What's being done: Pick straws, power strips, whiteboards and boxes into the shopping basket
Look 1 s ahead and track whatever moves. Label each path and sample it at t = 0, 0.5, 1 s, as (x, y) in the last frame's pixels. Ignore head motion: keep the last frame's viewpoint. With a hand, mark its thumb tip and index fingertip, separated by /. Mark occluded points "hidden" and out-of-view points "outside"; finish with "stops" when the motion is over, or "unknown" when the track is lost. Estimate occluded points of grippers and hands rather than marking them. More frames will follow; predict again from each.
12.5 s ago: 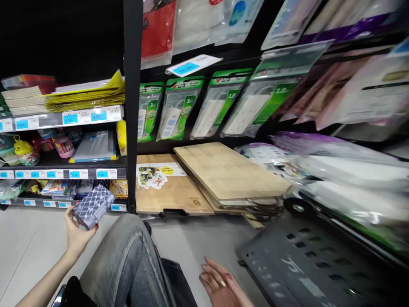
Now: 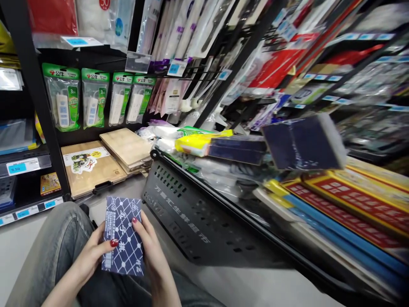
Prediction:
navy box with white lattice pattern: (123, 236) (155, 246) (136, 248)
left hand: (116, 239)/(116, 220) (101, 222)/(115, 216) (103, 223)/(117, 222)
right hand: (133, 217)/(132, 203) (148, 210)/(126, 212) (147, 213)/(132, 215)

